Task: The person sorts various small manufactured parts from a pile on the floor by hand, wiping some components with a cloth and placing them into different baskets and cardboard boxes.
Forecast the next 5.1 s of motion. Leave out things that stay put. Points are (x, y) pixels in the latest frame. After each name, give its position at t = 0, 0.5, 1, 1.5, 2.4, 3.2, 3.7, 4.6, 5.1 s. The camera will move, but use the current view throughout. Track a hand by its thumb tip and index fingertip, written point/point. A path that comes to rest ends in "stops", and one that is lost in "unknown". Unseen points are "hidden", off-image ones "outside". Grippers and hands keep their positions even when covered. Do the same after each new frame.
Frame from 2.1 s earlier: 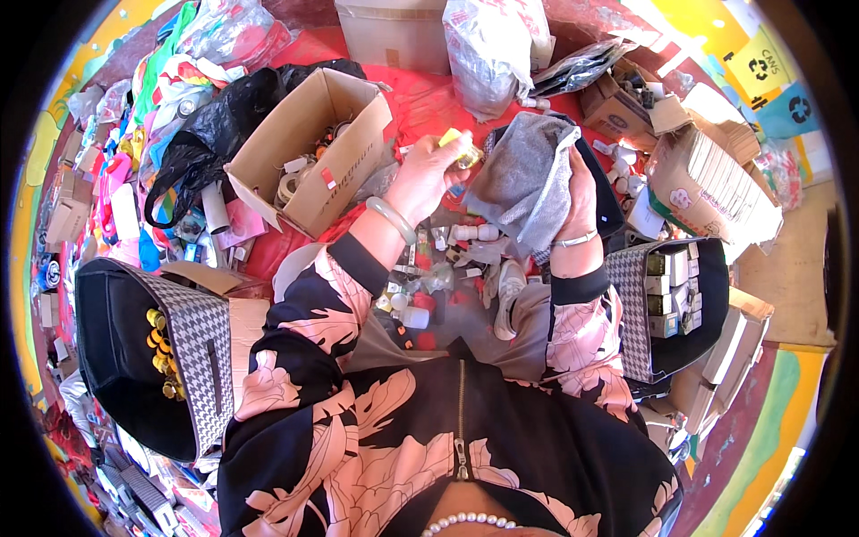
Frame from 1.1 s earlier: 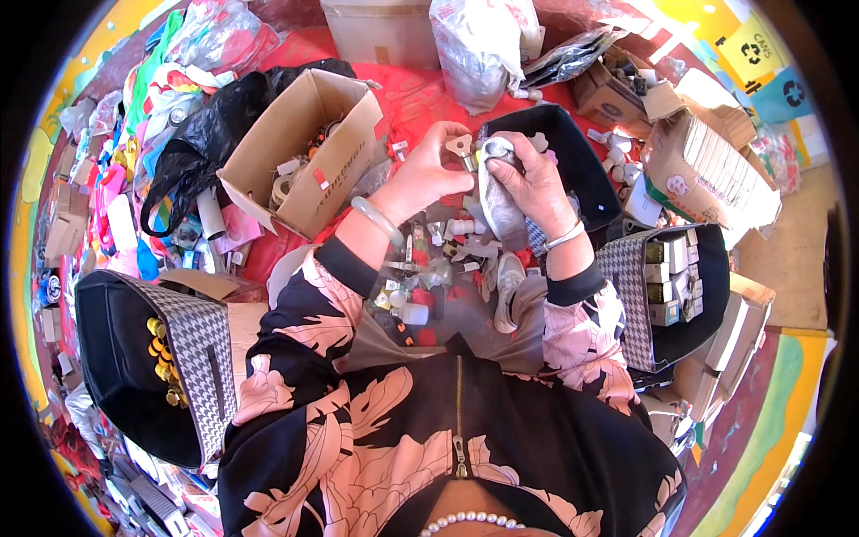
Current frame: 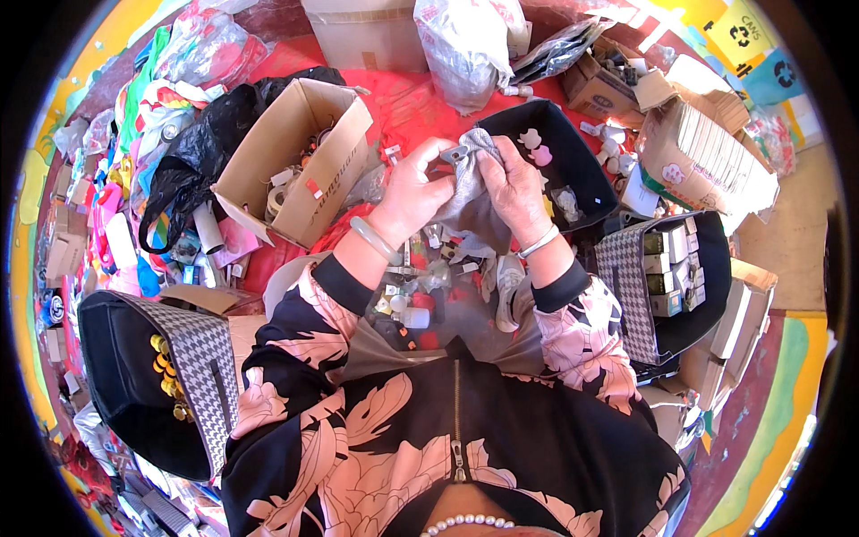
grey wiping cloth: (470, 181) (514, 175) (462, 192) (476, 208) (511, 203) (580, 207) (580, 212) (572, 223) (564, 222)
small yellow and gold night light: (454, 156) (451, 148) (443, 157) (461, 168) (171, 243) hidden hidden hidden hidden
left hand: (463, 182)/(461, 155) (450, 165)/(443, 143) (445, 162)/(453, 149) (456, 182)/(458, 153) (183, 270)/(172, 256) (140, 363)/(132, 379) (401, 197)/(408, 196) (398, 239)/(397, 239) (376, 314)/(370, 313)
right hand: (481, 157)/(482, 147) (558, 124)/(539, 119) (471, 164)/(471, 144) (496, 145)/(475, 146) (551, 133)/(535, 131) (637, 170)/(626, 161) (637, 170)/(626, 163) (623, 181)/(609, 169) (611, 171)/(594, 159)

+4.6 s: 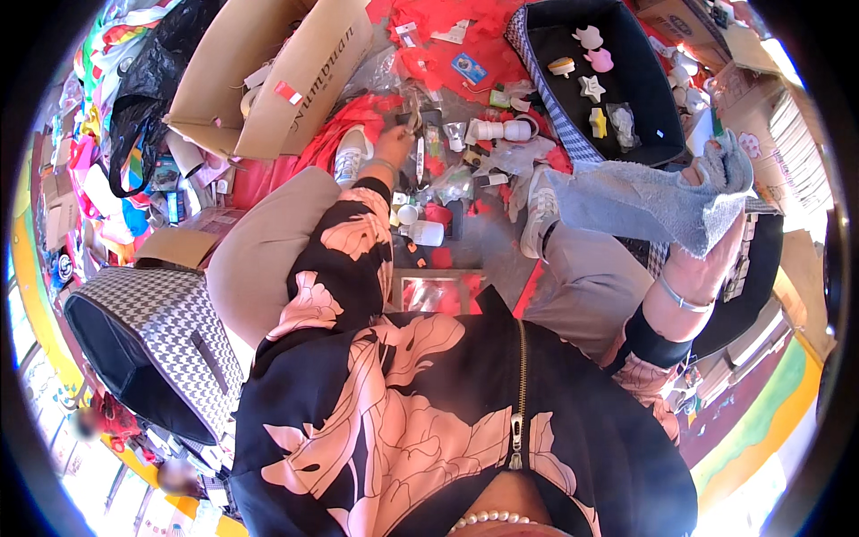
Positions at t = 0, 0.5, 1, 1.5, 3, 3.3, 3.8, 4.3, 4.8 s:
grey wiping cloth: (658, 201) (650, 199) (651, 193) (658, 206) (699, 242) (619, 241) (610, 99) (671, 118) (663, 116)
white cylindrical lamp fitting: (501, 130) (501, 130) (501, 130) (501, 130) (487, 115) (542, 35) (691, 7) hidden hidden
small white plug with green tip: (456, 134) (456, 134) (456, 134) (456, 134) hidden (520, 102) (443, 96) (413, 111) (395, 115)
left hand: (412, 137)/(412, 136) (385, 214)/(378, 211) (415, 180)/(403, 188) (427, 155)/(419, 147) (493, 133)/(487, 130) (547, 72)/(557, 66) (495, 26)/(512, 61) (450, 49)/(475, 74) (420, 60)/(438, 78)
right hand: (741, 184)/(730, 157) (733, 163)/(719, 137) (730, 163)/(710, 129) (737, 176)/(721, 144) (751, 213)/(727, 202) (640, 172)/(634, 135) (703, 52)/(665, 43) (690, 94)/(680, 102) (688, 98)/(683, 107)

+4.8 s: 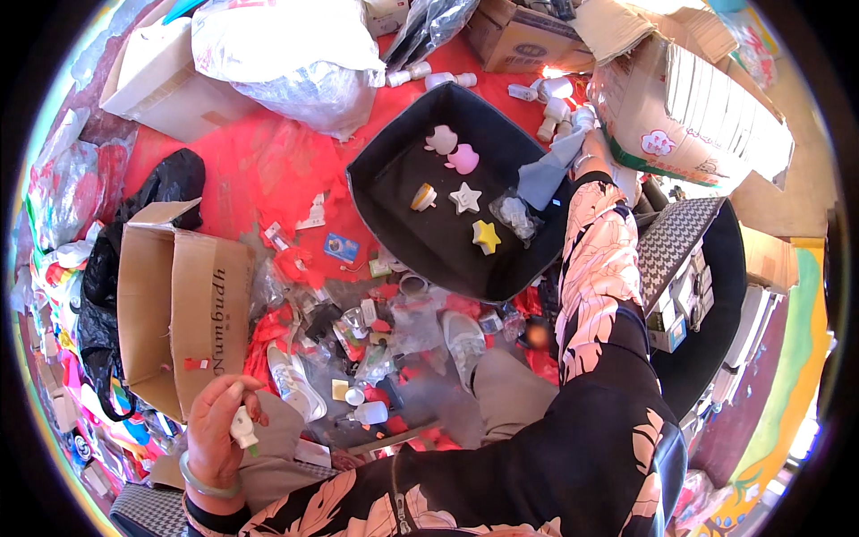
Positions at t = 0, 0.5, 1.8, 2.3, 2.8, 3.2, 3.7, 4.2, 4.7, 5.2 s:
grey wiping cloth: (553, 164) (517, 109) (181, 412) (182, 416) (187, 420) (193, 412) (195, 416) (195, 419) (195, 415) (218, 406)
small white plug with green tip: (244, 430) (257, 439) (216, 463) (216, 466) (206, 459) (205, 455) (207, 451) (207, 455) (209, 448) (240, 428)
square white and yellow night light: hidden hidden hidden hidden (440, 292) (456, 296) (421, 309) (416, 322) (409, 317) (394, 340)
small green night light: hidden hidden hidden (400, 276) hidden hidden hidden hidden (433, 327) (422, 358)
left hand: (232, 385)/(255, 385) (231, 407)/(251, 395) (164, 438)/(169, 407) (166, 440)/(175, 415) (166, 441)/(169, 409) (170, 437)/(174, 408) (168, 433)/(174, 406) (169, 436)/(177, 409) (173, 430)/(173, 403) (213, 417)/(222, 399)
right hand: (568, 127)/(569, 137) (560, 61)/(537, 63) (367, 277)/(362, 264) (400, 285)/(396, 266) (433, 309)/(437, 305) (461, 307)/(465, 285) (426, 317)/(424, 302) (433, 323)/(431, 316) (418, 312)/(407, 309) (424, 358)/(380, 304)

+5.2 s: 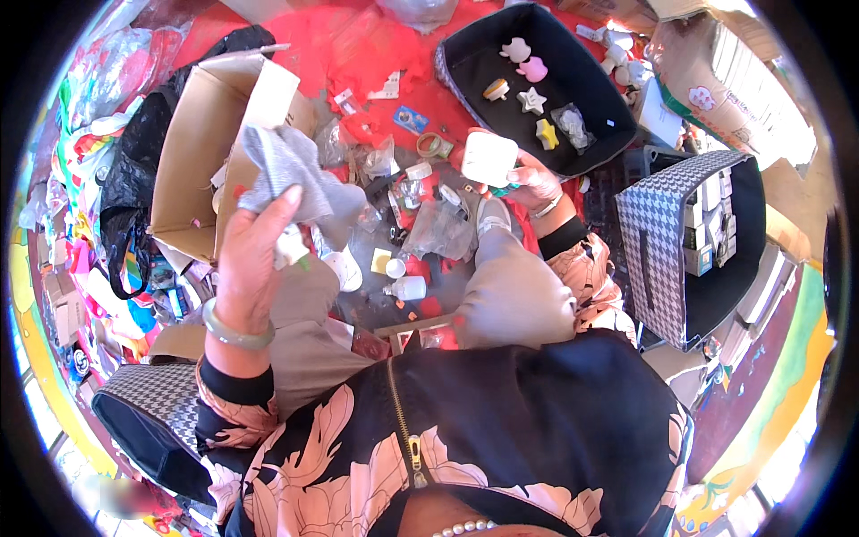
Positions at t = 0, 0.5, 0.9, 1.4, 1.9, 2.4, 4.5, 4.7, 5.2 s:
grey wiping cloth: (298, 181) (342, 162) (346, 156) (409, 156) (365, 146) (344, 125) (323, 156) (427, 110) (526, 86)
small white plug with green tip: (291, 247) (337, 229) (376, 245) (348, 207) (384, 173) (375, 160) (296, 209) (317, 296) (356, 283)
square white and yellow night light: (489, 158) (442, 154) (416, 199) (305, 135) (279, 150) (249, 122) (250, 144) (287, 220) (415, 239)
small green night light: (507, 185) (481, 169) (464, 210) (500, 241) (455, 222) (421, 208) (464, 215) (494, 200) (564, 165)
left hand: (289, 189)/(303, 178) (334, 165)/(351, 180) (395, 189)/(421, 188) (287, 153)/(342, 121) (267, 169)/(320, 123) (236, 145)/(287, 101) (244, 159)/(293, 152) (252, 236)/(339, 182) (371, 228)/(405, 203)
right hand: (516, 176)/(472, 137) (442, 204)/(438, 107) (426, 235)/(435, 132) (513, 172)/(461, 169) (397, 201)/(394, 143) (419, 137)/(374, 131) (420, 168)/(426, 118) (412, 159)/(407, 112) (619, 100)/(581, 65)

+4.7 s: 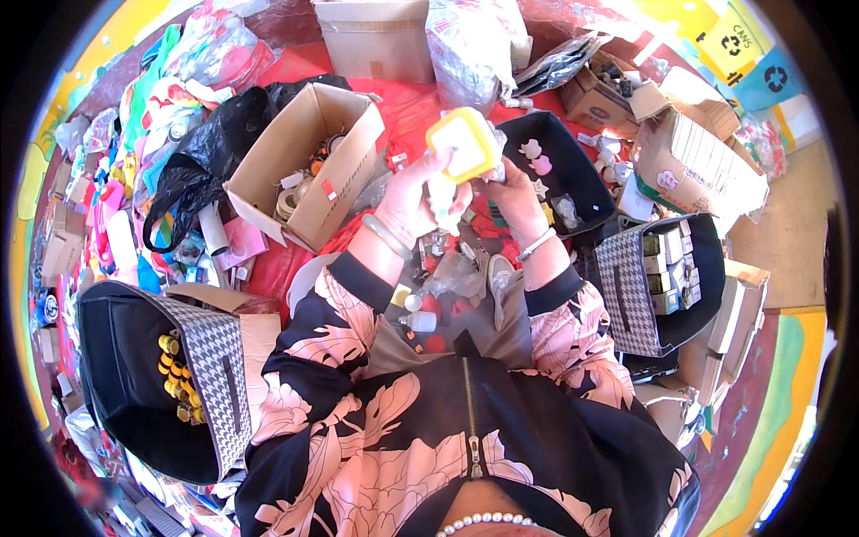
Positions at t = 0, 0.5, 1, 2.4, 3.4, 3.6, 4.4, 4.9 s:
grey wiping cloth: (494, 150) (544, 145) (477, 178) (515, 164) (521, 188) (510, 207) (487, 189) (471, 222)
small white plug with green tip: (442, 201) (449, 218) (453, 215) hidden hidden hidden hidden (393, 282)
square white and yellow night light: (463, 145) (498, 185) hidden (492, 176) (502, 190) (506, 178) (467, 206) (448, 230)
small green night light: (524, 200) (561, 188) hidden hidden (532, 233) (528, 236) (513, 247) (503, 254)
left hand: (439, 148)/(473, 150) (477, 178)/(487, 180) (455, 160)/(471, 168) (489, 198)/(483, 158) (481, 202)/(492, 165) (484, 204)/(482, 154) (461, 218)/(473, 184) (435, 245)/(444, 193)
right hand: (481, 174)/(482, 151) (587, 151)/(571, 136) (492, 184)/(497, 140) (515, 168)/(514, 149) (533, 170)/(510, 158) (540, 171)/(518, 152) (488, 200)/(486, 180) (480, 202)/(458, 213)

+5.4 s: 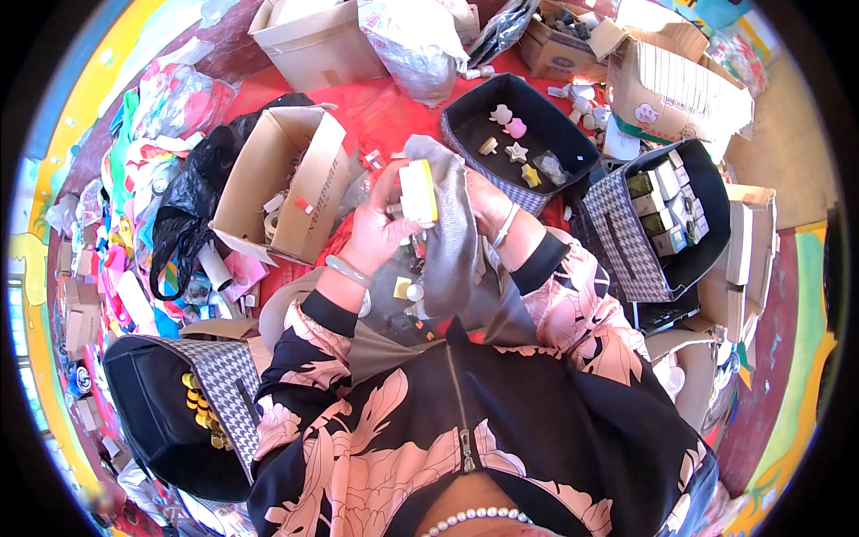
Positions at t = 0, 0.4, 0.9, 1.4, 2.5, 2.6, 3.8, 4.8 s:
grey wiping cloth: (450, 222) (444, 180) (452, 238) (497, 183) (434, 162) (431, 159) (456, 184) (452, 150)
small white plug with green tip: (393, 257) (415, 240) (457, 195) (436, 131) hidden hidden hidden hidden
square white and yellow night light: (419, 192) (415, 170) (477, 142) hidden (472, 123) (472, 123) (472, 123) hidden
small green night light: hidden hidden hidden (522, 200) hidden hidden (447, 187) (439, 192)
left hand: (426, 216)/(409, 165) (423, 190)/(432, 193) (469, 139)/(473, 158) (446, 104)/(450, 107) (438, 199)/(428, 177) (433, 203)/(422, 179) (442, 199)/(436, 175) (439, 201)/(432, 186)
right hand: (430, 175)/(417, 170) (440, 179)/(438, 169) (472, 249)/(478, 249) (515, 161)/(507, 173) (427, 185)/(427, 156) (426, 179)/(433, 159) (455, 159)/(439, 157) (455, 160)/(445, 154)

